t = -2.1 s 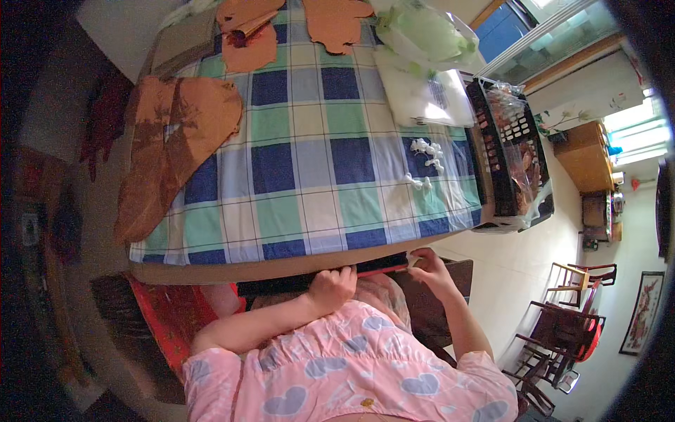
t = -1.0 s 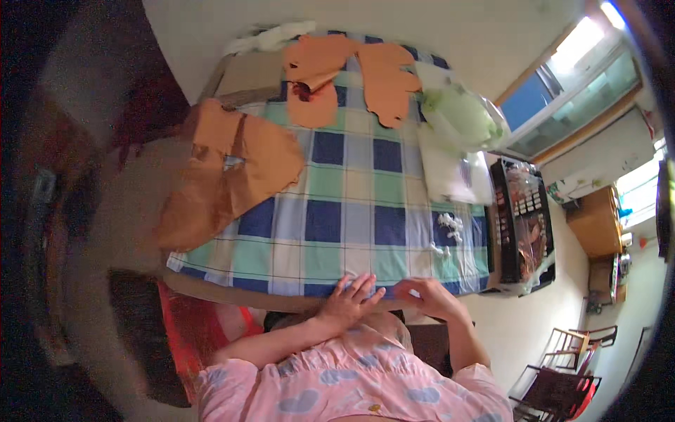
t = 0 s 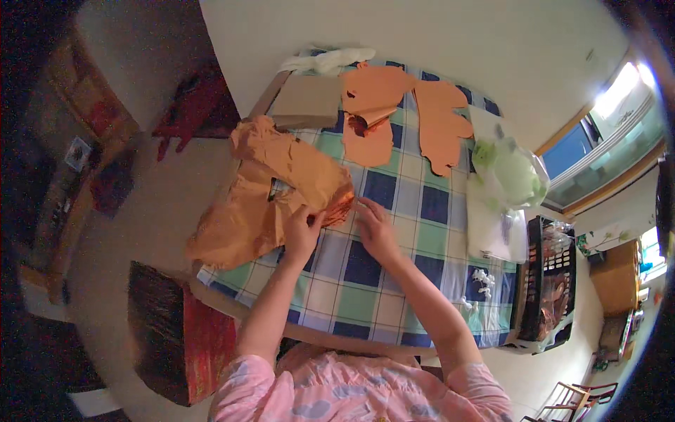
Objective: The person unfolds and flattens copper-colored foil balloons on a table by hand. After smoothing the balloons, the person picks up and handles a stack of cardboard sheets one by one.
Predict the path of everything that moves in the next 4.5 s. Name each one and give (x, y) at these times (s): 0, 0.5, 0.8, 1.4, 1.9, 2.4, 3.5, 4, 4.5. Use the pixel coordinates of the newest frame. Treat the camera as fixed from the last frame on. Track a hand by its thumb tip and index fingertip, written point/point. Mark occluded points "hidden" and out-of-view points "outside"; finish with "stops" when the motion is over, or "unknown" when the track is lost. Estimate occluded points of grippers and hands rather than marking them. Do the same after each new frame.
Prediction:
copper foil letter A balloon: (274, 195) (197, 193) (194, 179) (100, 145) (392, 236) (407, 273) (403, 251) (396, 257) (401, 260)
left hand: (321, 214)/(317, 213) (195, 174)/(200, 172) (134, 151)/(140, 149) (111, 116)/(121, 108) (366, 287)/(382, 278) (366, 311)/(379, 296) (380, 306)/(390, 289) (371, 262)/(369, 248) (374, 241)/(368, 210)
right hand: (360, 222)/(356, 208) (330, 223)/(326, 209) (338, 220)/(335, 206) (345, 221)/(341, 204) (435, 230)/(433, 220) (454, 264)/(464, 238) (448, 241)/(455, 226) (432, 254)/(440, 227) (451, 226)/(452, 222)

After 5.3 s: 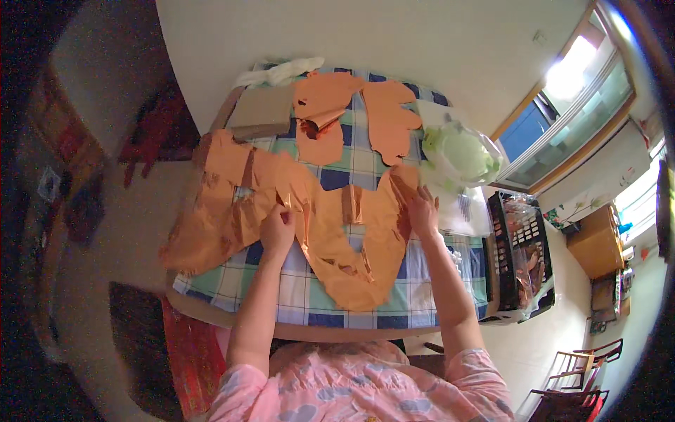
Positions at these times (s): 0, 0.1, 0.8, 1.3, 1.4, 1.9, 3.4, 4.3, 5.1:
copper foil letter A balloon: (353, 243) (359, 242) (354, 237) (355, 238) (359, 238) (363, 233) (319, 223) stops
copper foil letter E balloon: (389, 119) (389, 119) (389, 119) (389, 119) (389, 119) (389, 119) (426, 43) (379, 224) (373, 227)
left hand: (290, 211)/(286, 212) (294, 211)/(289, 211) (290, 215)/(286, 211) (326, 260)/(335, 236) (332, 264)/(341, 241) (337, 272)/(341, 252) (390, 185)/(389, 166) (327, 261)/(330, 246) (324, 255)/(322, 240)
right hand: (410, 208)/(411, 180) (415, 206)/(421, 178) (412, 193)/(418, 181) (422, 207)/(426, 195) (427, 208)/(434, 192) (417, 190)/(419, 178) (443, 60)/(453, 48) (366, 308)/(362, 297) (364, 260)/(361, 240)

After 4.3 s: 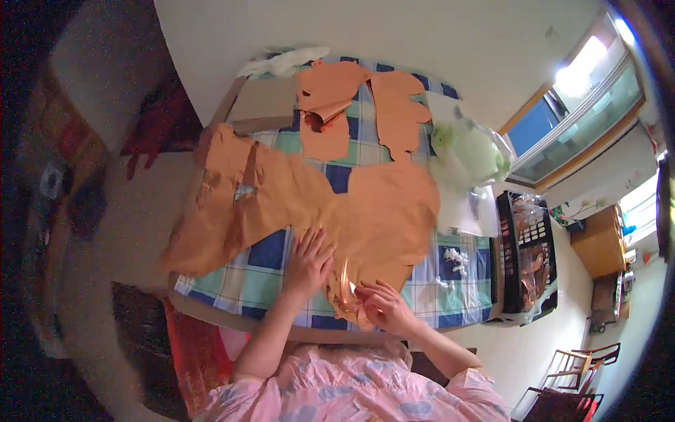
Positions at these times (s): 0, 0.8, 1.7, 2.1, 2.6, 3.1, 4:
copper foil letter E balloon: (385, 227) (377, 227) (371, 222) (372, 222) (371, 224) (372, 225) (366, 235)
left hand: (331, 260)/(333, 245) (327, 255)/(326, 239) (350, 270)/(351, 249) (340, 261)/(338, 239) (344, 269)/(347, 253) (344, 268)/(348, 249) (323, 180)/(326, 169)
right hand: (369, 309)/(365, 299) (368, 260)/(365, 239) (397, 238)/(401, 220) (402, 240)/(407, 221) (405, 237)/(406, 220) (405, 238)/(407, 220) (364, 182)/(359, 161)

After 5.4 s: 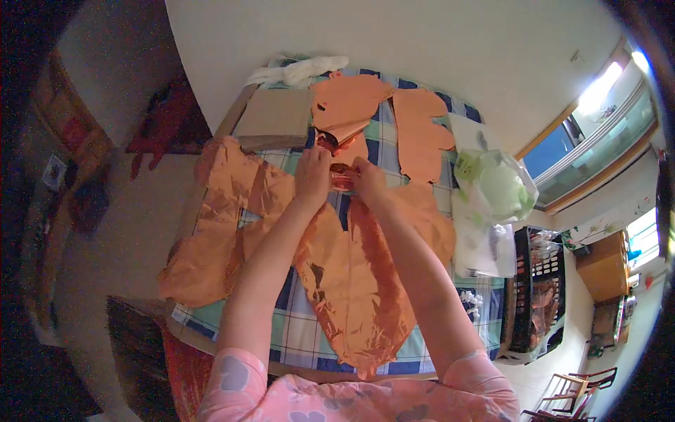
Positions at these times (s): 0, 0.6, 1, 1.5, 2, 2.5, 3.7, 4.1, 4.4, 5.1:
copper foil letter L balloon: (343, 127) (340, 126) (338, 124) (353, 122) (435, 89) (491, 156) (454, 245) (463, 230) (436, 206) (388, 259)
left hand: (324, 165)/(325, 156) (328, 173)/(325, 173) (329, 160)/(325, 160) (340, 169)/(344, 151) (335, 152)/(334, 130) (373, 131)/(367, 100) (522, 221)/(516, 200) (514, 195)/(501, 179) (486, 195)/(480, 172) (368, 327)/(381, 318)
right hand: (350, 171)/(355, 167) (355, 159)/(357, 163) (348, 162)/(352, 165) (388, 127)/(387, 127) (517, 124)/(513, 109) (595, 162)/(589, 147) (574, 208)/(580, 191) (518, 250)/(536, 210) (425, 248)/(425, 244) (419, 249)/(421, 231)

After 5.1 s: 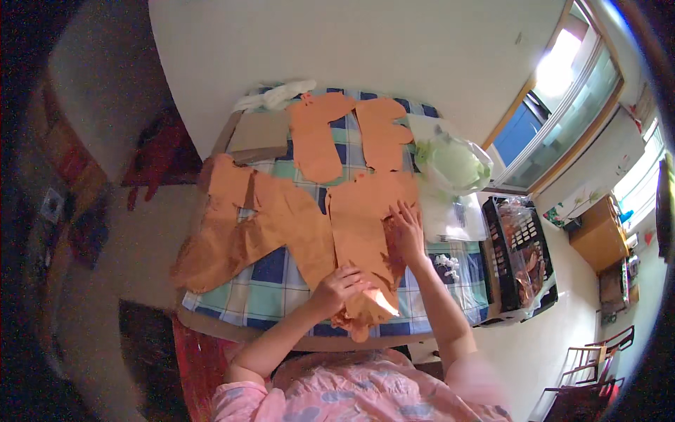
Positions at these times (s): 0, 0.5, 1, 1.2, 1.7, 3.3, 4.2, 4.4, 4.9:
left hand: (357, 292)/(367, 282) (354, 296)/(363, 289) (362, 275)/(368, 256) (372, 287)/(380, 265) (369, 290)/(378, 265) (370, 291)/(369, 260) (370, 252)/(375, 233) stops
right hand: (394, 224)/(392, 209) (399, 252)/(395, 237) (398, 250)/(395, 235) (397, 251)/(394, 235) (398, 251)/(395, 235) (383, 270)/(382, 249) (382, 259)/(381, 246) (406, 208)/(414, 200) (394, 183)/(389, 182)

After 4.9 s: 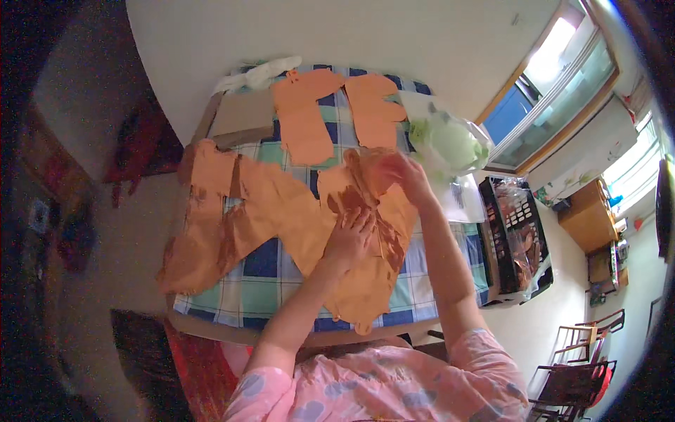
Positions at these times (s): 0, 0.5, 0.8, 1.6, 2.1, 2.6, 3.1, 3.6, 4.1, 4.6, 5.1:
right hand: (393, 165)/(387, 163) (383, 213)/(384, 198) (378, 208)/(376, 194) (385, 198)/(384, 190) (379, 205)/(378, 191) (375, 202)/(375, 190) (377, 210)/(377, 194) (374, 200)/(376, 189) (376, 199)/(374, 185) (376, 205)/(373, 188) (373, 207)/(368, 190)

